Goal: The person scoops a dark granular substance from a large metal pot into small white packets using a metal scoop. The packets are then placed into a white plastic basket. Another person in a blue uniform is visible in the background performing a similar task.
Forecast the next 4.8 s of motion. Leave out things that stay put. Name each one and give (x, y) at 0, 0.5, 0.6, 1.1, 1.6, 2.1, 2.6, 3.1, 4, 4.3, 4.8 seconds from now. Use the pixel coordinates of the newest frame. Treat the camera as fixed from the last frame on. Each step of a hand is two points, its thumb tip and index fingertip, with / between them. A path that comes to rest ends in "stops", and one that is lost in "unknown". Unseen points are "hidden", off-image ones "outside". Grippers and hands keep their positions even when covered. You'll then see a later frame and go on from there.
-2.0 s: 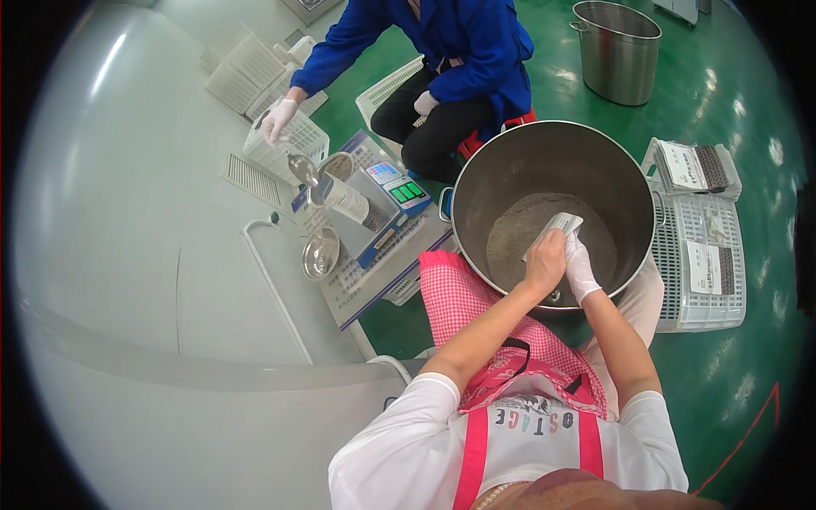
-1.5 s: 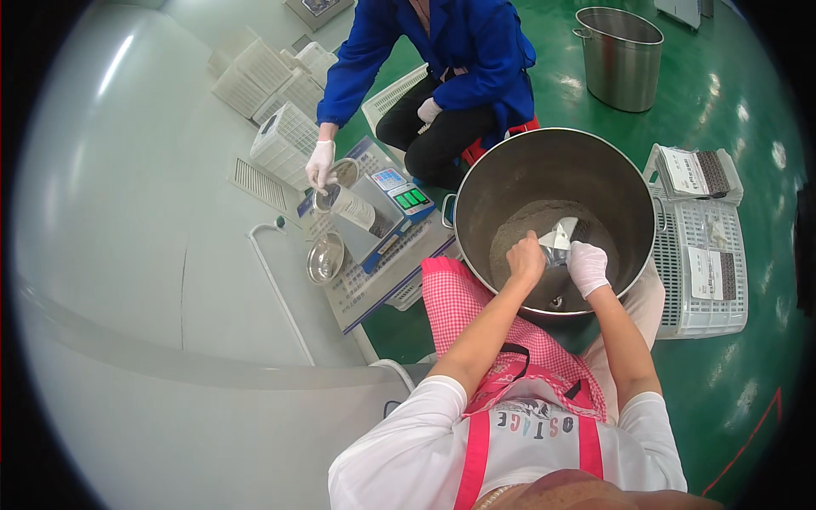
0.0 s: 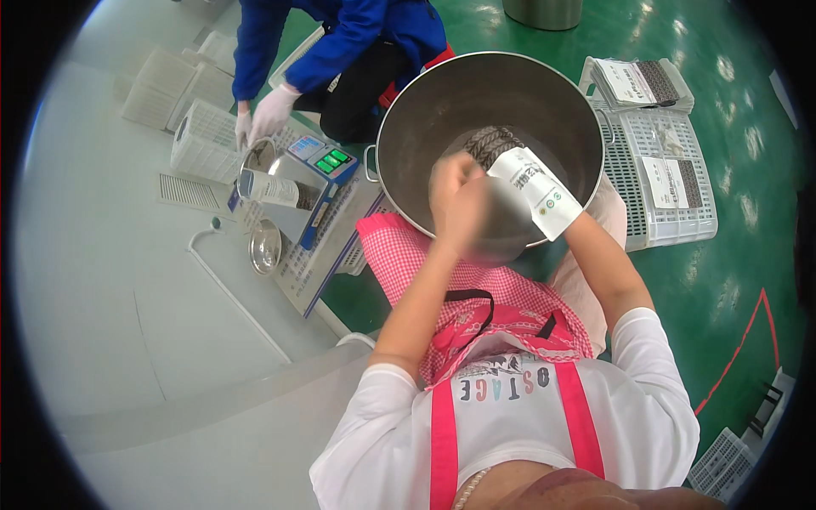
white pouch with dark patterned base: (523, 181) (477, 182) (481, 176) (496, 199) (455, 167) (435, 131) (431, 128) (433, 134) (475, 171) (474, 165) (443, 140)
metal scoop: (508, 234) (508, 234) (508, 234) (508, 234) (508, 234) (514, 241) (497, 176) (506, 182) (457, 137) (448, 133) (512, 160)
left hand: (485, 178)/(477, 168) (427, 157)/(434, 163) (433, 163)/(435, 165) (486, 206)/(492, 200) (449, 165)/(452, 166) (428, 145)/(432, 145) (427, 145)/(429, 143) (428, 153)/(432, 151) (465, 172)/(467, 172) (461, 170)/(465, 170) (437, 151)/(439, 152)
right hand: (503, 167)/(492, 156) (510, 199)/(494, 185) (511, 191)/(502, 178) (504, 204)/(505, 195) (480, 138)/(474, 135) (528, 237)/(536, 236) (516, 172)/(512, 169) (530, 165)/(528, 164) (481, 117)/(481, 114) (474, 115)/(475, 111) (536, 143)/(536, 142)

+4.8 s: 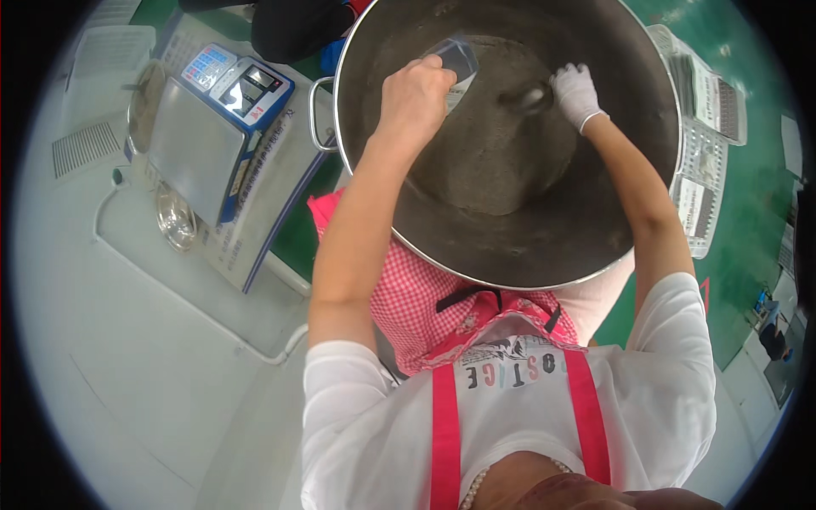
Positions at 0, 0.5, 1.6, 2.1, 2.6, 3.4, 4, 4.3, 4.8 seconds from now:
white pouch with dark patterned base: (456, 69) (454, 68) (473, 98) (464, 109) (454, 117) (451, 125) (174, 160) stops
metal scoop: (527, 98) (507, 180) (563, 72) (560, 91) (589, 122) (576, 97) (516, 195) (526, 194) (526, 194)
left hand: (443, 87)/(446, 88) (439, 90)/(443, 88) (458, 110)/(465, 111) (446, 128)/(455, 128) (437, 141)/(445, 139) (425, 162)/(433, 156) (146, 182)/(140, 182) (147, 173)/(134, 162) (498, 199)/(500, 182)
right hand: (563, 86)/(560, 82) (531, 157)/(528, 154) (614, 91)/(603, 82) (595, 110)/(588, 106) (625, 105)/(620, 92) (613, 106)/(611, 101) (514, 188)/(528, 187) (557, 121)/(556, 115) (660, 198)/(677, 194)

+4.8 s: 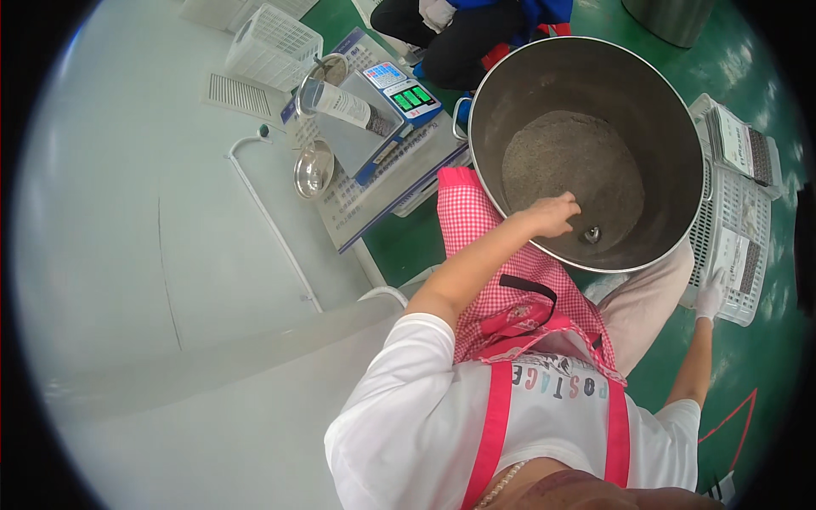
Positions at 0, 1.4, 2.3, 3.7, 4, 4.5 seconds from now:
white pouch with dark patterned base: (736, 261) (579, 177) (583, 180) (614, 176) (602, 197) (586, 190)
left hand: (568, 228)/(572, 216) (580, 196)/(580, 197) (579, 204)/(578, 200) (609, 238)/(604, 236) (563, 151)/(552, 134) (536, 141)/(538, 148)
right hand: (713, 266)/(729, 262) (586, 196)/(589, 179) (582, 190)/(579, 194) (579, 168)/(571, 156) (577, 182)/(570, 166) (608, 226)/(601, 203)

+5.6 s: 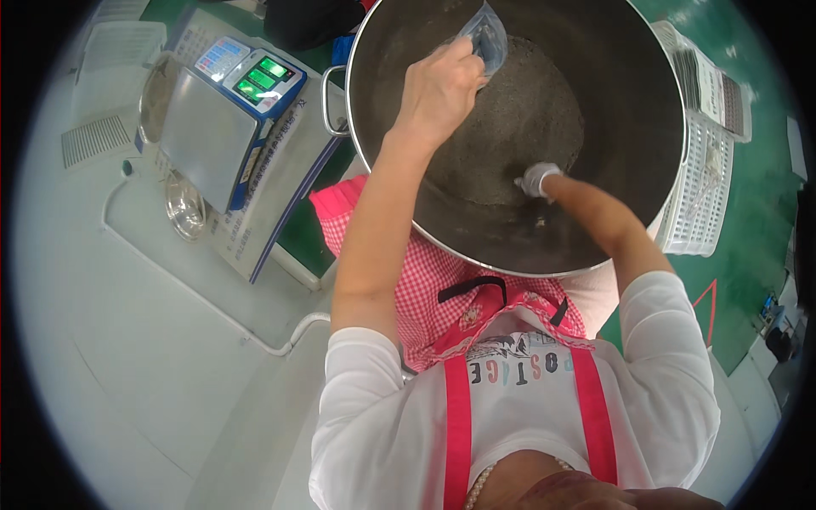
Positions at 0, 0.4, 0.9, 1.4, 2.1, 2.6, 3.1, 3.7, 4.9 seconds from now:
white pouch with dark patterned base: (485, 43) (488, 50) (466, 38) (491, 64) (518, 117) (486, 68) (488, 62) (481, 56) (483, 74)
metal scoop: (520, 186) (568, 153) (475, 179) (569, 89) (539, 87) (539, 113) (518, 144) (501, 153) (545, 101)
left hand: (487, 81)/(473, 76) (484, 83)/(473, 78) (464, 67)/(461, 65) (464, 86)/(474, 85) (494, 115)/(500, 117) (471, 96)/(474, 95) (474, 91)/(477, 89) (462, 86)/(468, 83) (456, 94)/(464, 94)
right hand: (520, 178)/(535, 180) (599, 133)/(599, 130) (507, 177)/(506, 173) (616, 94)/(610, 87) (587, 63)/(592, 65) (572, 107)/(569, 105) (539, 130)/(536, 129) (531, 139)/(527, 137) (584, 104)/(581, 98)

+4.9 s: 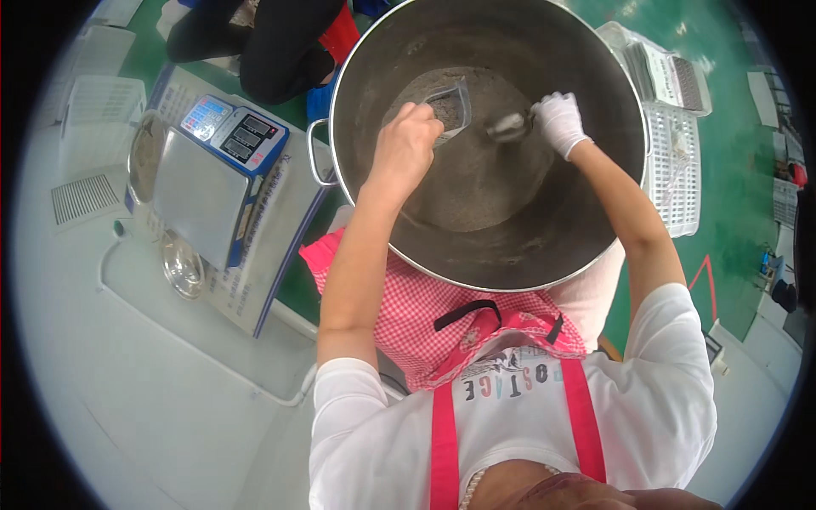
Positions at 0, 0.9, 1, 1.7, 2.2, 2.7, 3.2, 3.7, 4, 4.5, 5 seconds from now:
white pouch with dark patterned base: (446, 112) (429, 120) (450, 136) (189, 185) (176, 209) stops
metal scoop: (509, 126) (472, 209) stops
stack of empty white pouches: (669, 78) (669, 78) (669, 78) (669, 78) (669, 78) (669, 78) (669, 78) (669, 78) (663, 78) (692, 95) (733, 209)
left hand: (424, 135)/(432, 134) (412, 147)/(422, 145) (434, 155)/(446, 154) (156, 219)/(147, 214) (140, 220)/(122, 216) (429, 207)/(421, 200) (424, 198)/(421, 191) (405, 215)/(405, 209) (401, 219)/(399, 213) (400, 214)/(398, 210) (402, 203)/(399, 198)
right hand: (545, 121)/(542, 115) (459, 150)/(438, 162) (519, 62)/(515, 55) (663, 151)/(664, 143) (657, 183)/(659, 175) (646, 184)/(650, 174) (645, 202)/(647, 190) (679, 101)/(683, 95) (657, 83)/(663, 87) (703, 99)/(698, 101) (724, 201)/(722, 191)

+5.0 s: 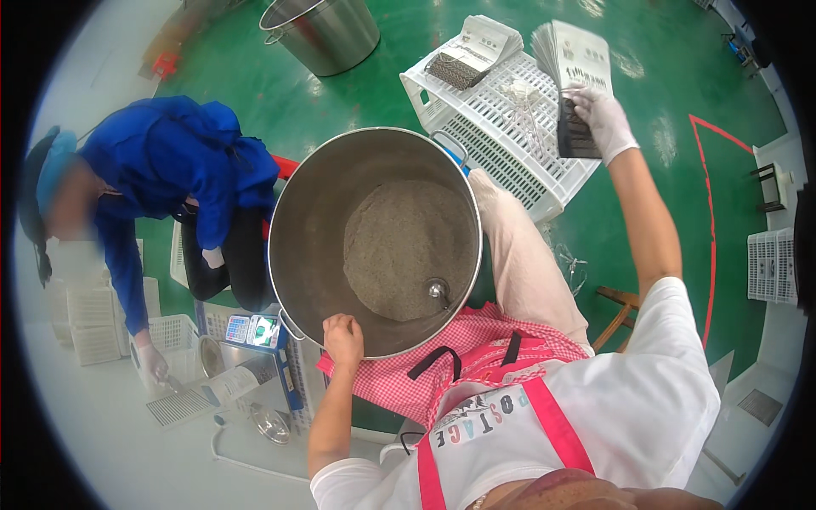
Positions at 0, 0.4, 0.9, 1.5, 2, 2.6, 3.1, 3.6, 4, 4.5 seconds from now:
stack of empty white pouches: (578, 89) (546, 139) (545, 137) (547, 115) (550, 132) (546, 135) (542, 140) stops
white pouch with dark patterned base: hidden hidden hidden hidden hidden hidden (546, 123) (446, 166) (366, 263) (384, 259)
left hand: (354, 321)/(352, 319) (350, 320)/(348, 318) (349, 322)/(347, 320) (350, 321)/(347, 320) (348, 318)/(346, 316) (348, 319)/(346, 318) (348, 317)/(345, 314) (357, 306)/(355, 312) (391, 262)/(395, 263) (399, 265)/(400, 275)
right hand: (582, 89)/(572, 85) (531, 164)/(539, 144) (552, 138)/(555, 137) (564, 109)/(564, 119) (543, 129)/(540, 130) (544, 157)/(538, 147) (548, 146)/(548, 144) (463, 158)/(459, 154) (392, 250)/(376, 258) (390, 255)/(393, 251)

